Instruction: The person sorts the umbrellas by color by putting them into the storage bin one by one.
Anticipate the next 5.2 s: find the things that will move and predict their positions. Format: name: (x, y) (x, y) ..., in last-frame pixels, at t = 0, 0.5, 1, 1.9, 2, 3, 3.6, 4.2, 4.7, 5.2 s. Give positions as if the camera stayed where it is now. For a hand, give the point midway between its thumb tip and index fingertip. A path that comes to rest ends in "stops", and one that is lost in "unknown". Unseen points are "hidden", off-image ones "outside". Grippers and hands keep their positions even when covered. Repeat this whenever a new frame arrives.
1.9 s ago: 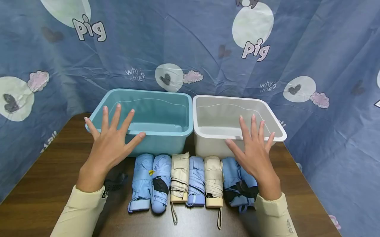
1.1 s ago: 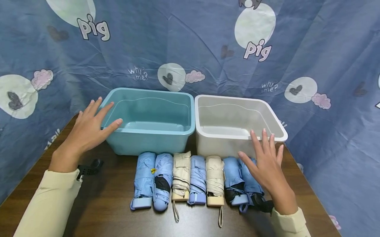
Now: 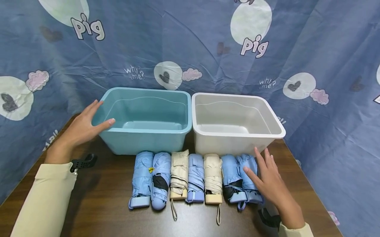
loosely folded light blue umbrella: (249, 178) (249, 178) (248, 179) (249, 179) (250, 179) (260, 178) (251, 157) (220, 125) (182, 104) (156, 96)
right hand: (244, 157) (240, 162) (238, 162) (241, 163) (242, 163) (256, 158) (250, 138) (219, 106) (182, 86) (154, 80)

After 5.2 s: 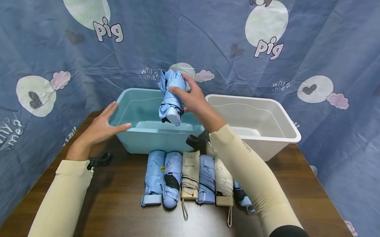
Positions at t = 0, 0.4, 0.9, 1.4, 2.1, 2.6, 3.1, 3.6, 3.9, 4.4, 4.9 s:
loosely folded light blue umbrella: (173, 96) (157, 98) (147, 105) (144, 112) (145, 120) (142, 123) stops
right hand: (170, 80) (156, 85) (146, 91) (142, 100) (142, 112) (139, 117) (140, 113) (139, 105) (141, 106) (146, 110) (164, 122)

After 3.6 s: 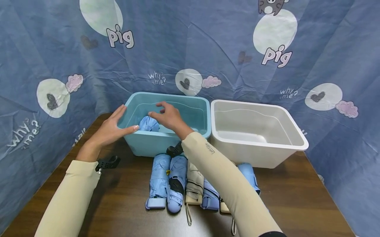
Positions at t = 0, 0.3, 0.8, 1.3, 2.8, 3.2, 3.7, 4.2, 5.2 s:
light blue umbrella with black patch: (250, 179) (250, 179) (250, 179) (250, 179) (250, 179) (250, 179) (254, 196) stops
right hand: (147, 109) (149, 110) (154, 115) (170, 127) (238, 161) (242, 169) (240, 173) (236, 173) (236, 176)

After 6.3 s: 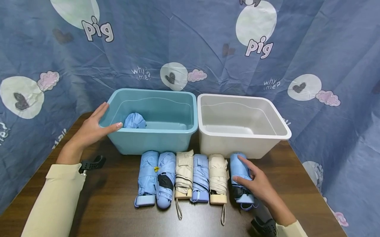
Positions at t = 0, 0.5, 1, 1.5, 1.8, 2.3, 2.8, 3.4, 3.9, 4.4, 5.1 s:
light blue umbrella with black patch: (241, 178) (239, 175) (234, 172) (230, 165) (224, 159) (208, 140) (190, 123) (177, 115) (159, 108) (152, 106) (150, 112)
right hand: (230, 165) (228, 163) (223, 160) (220, 152) (215, 146) (200, 127) (183, 109) (169, 100) (153, 95) (147, 92) (142, 101)

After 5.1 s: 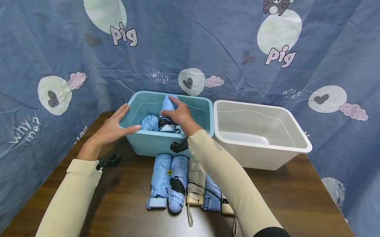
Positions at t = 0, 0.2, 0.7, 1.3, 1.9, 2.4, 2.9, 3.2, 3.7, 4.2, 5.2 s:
light blue umbrella with black patch: (168, 115) (168, 116) (170, 119) (167, 125) (170, 127) stops
right hand: (161, 104) (160, 106) (162, 109) (162, 116) (162, 116) (162, 114) (166, 111) (172, 112) (181, 118) (198, 128) (228, 151)

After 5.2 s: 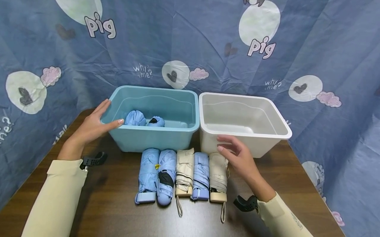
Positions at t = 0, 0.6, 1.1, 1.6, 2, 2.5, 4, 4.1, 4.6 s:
cream folded umbrella: (218, 177) (218, 177) (218, 177) (218, 177) (218, 177) (216, 177) (221, 177) (222, 176) (228, 177)
right hand: (212, 143) (222, 153) (225, 161) (219, 163) (213, 162) (207, 164) (208, 166) (210, 166) (217, 166)

